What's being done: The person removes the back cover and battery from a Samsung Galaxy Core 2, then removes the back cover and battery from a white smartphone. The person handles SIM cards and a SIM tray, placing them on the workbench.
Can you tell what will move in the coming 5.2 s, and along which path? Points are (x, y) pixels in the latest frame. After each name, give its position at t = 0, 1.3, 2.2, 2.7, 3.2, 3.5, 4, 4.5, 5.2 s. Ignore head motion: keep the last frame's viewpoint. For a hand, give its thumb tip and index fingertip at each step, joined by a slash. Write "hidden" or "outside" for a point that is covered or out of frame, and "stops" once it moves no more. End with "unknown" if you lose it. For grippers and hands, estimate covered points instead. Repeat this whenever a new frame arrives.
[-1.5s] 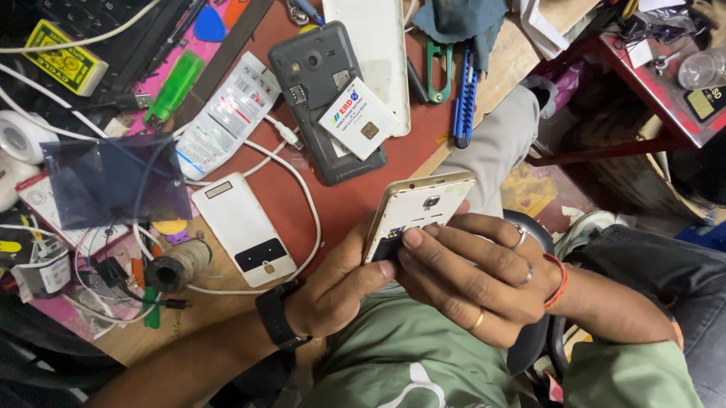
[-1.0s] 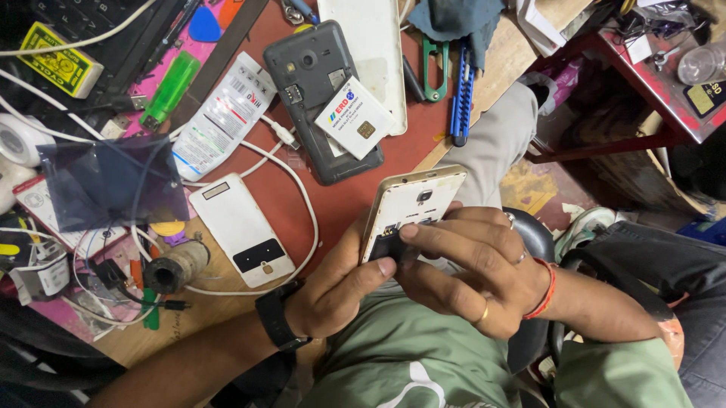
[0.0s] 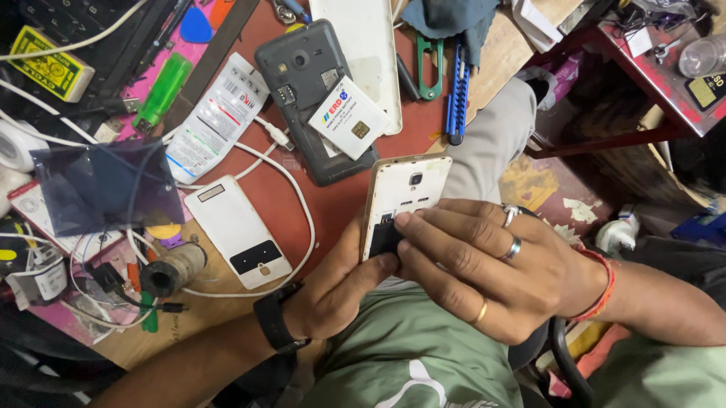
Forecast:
white smartphone with gold rim: (403, 213) (397, 201) (404, 215) (400, 212) (414, 230) (415, 231) (410, 233) (411, 235) (413, 241)
black phone battery: (386, 237) (391, 219) (395, 243) (393, 239) (397, 261) (397, 263) (394, 261) (393, 263) (390, 266)
left hand: (384, 258)/(401, 196) (390, 252)/(398, 187) (395, 277)/(420, 195) (392, 276)/(420, 195) (403, 287)/(427, 212) (402, 286)/(429, 216) (396, 279)/(418, 226) (396, 277)/(424, 227) (390, 277)/(412, 238)
right hand: (411, 262)/(415, 235) (424, 255)/(392, 220) (419, 270)/(415, 248) (409, 267)/(417, 254) (428, 282)/(421, 266) (429, 266)/(421, 265) (408, 277)/(420, 265) (413, 276)/(424, 275) (413, 261)/(436, 279)

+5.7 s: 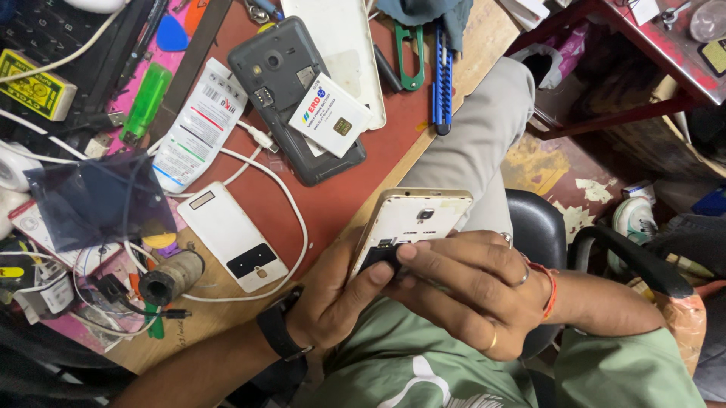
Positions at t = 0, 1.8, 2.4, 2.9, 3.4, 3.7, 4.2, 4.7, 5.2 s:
white smartphone with gold rim: (406, 236) (417, 209) (395, 183) (388, 193) (386, 200) (386, 200) (384, 197) (386, 199) (387, 203)
black phone battery: (381, 258) (403, 226) (382, 199) (372, 212) (369, 218) stops
left hand: (380, 268)/(399, 235) (397, 225)/(425, 183) (382, 201)/(380, 162) (375, 210)/(389, 181) (370, 216)/(383, 198) (370, 218)/(382, 201) (372, 215)/(381, 200) (375, 219)/(379, 203) (375, 225)/(377, 207)
right hand: (405, 260)/(421, 273) (376, 16)/outside unknown

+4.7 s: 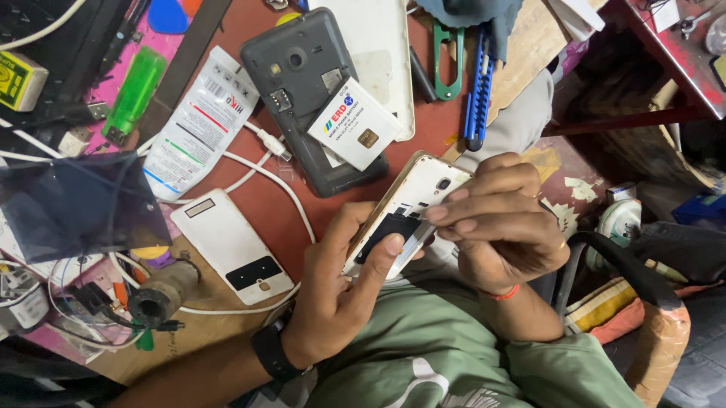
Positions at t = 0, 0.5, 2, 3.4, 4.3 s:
white smartphone with gold rim: (407, 216) (407, 220) (406, 222) (409, 235) (415, 232)
black phone battery: (388, 237) (385, 239) (387, 241) (384, 254) (391, 251)
left hand: (396, 239)/(398, 219) (394, 245)/(395, 222) (400, 242)/(395, 229) (386, 258)/(381, 237) (391, 257)/(393, 233)
right hand: (447, 228)/(473, 228) (431, 230)/(447, 234) (428, 234)/(432, 229) (513, 205)/(536, 193) (489, 211)/(507, 194)

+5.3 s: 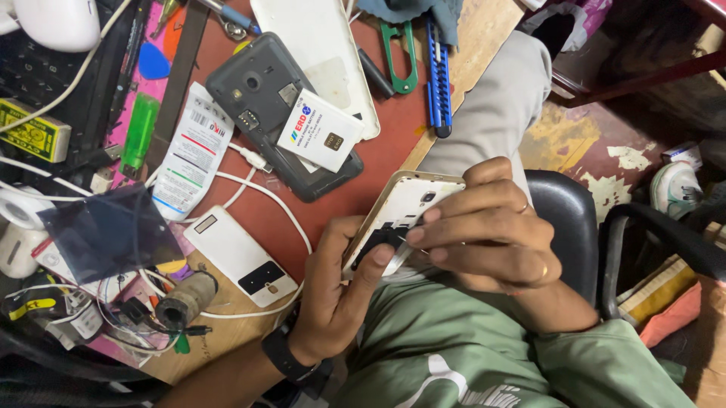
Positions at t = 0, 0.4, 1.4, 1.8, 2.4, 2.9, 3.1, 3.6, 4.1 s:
white smartphone with gold rim: (400, 223) (400, 222) (400, 219) (400, 226) (404, 225) (469, 321) (448, 292) (366, 229) (351, 225)
black phone battery: (380, 245) (379, 245) (379, 242) (378, 246) (382, 245) (440, 327) (423, 303) (362, 250) (388, 295)
left hand: (382, 252)/(381, 233) (383, 251)/(383, 232) (375, 245)/(383, 225) (375, 251)/(377, 238) (382, 253)/(388, 241) (450, 331)/(453, 314) (421, 298)/(445, 271) (338, 252)/(359, 185) (304, 265)/(347, 176)
right hand: (427, 247)/(442, 252) (412, 246)/(421, 251) (422, 239)/(426, 237) (419, 242)/(431, 255) (462, 229)/(492, 229) (411, 123)/(415, 114) (412, 116)/(417, 99) (385, 284)/(395, 231) (393, 288)/(426, 278)

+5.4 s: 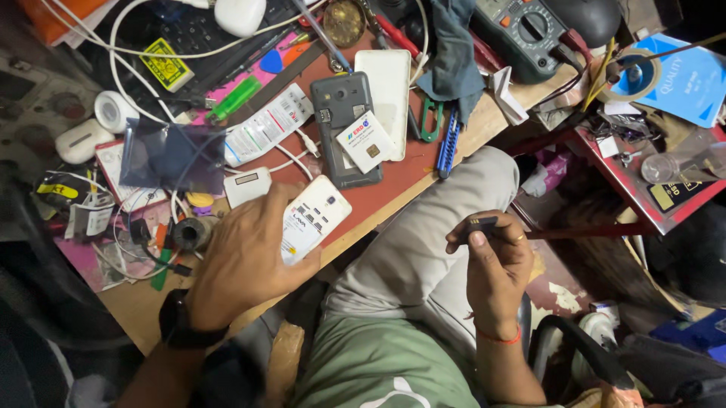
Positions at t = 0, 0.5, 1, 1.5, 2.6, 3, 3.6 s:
white smartphone with gold rim: (311, 220) (295, 224) stops
black phone battery: (482, 226) (488, 229) (491, 242) (495, 264) (444, 279) (434, 268) hidden
dark translucent anti-static bag: (172, 156) (172, 156) (202, 164) (405, 298) (390, 280) (391, 279) (403, 256)
left hand: (316, 245)/(293, 187) (262, 201)/(230, 151) (202, 164)/(197, 120) (411, 289)/(412, 271) (404, 292)/(418, 259) (411, 286)/(412, 254) (414, 274)/(429, 265)
right hand: (478, 237)/(479, 222) (485, 235)/(486, 222) (488, 246)/(490, 230) (491, 269)/(495, 256) (431, 284)/(454, 262) (437, 270)/(446, 255) (439, 285)/(450, 271)

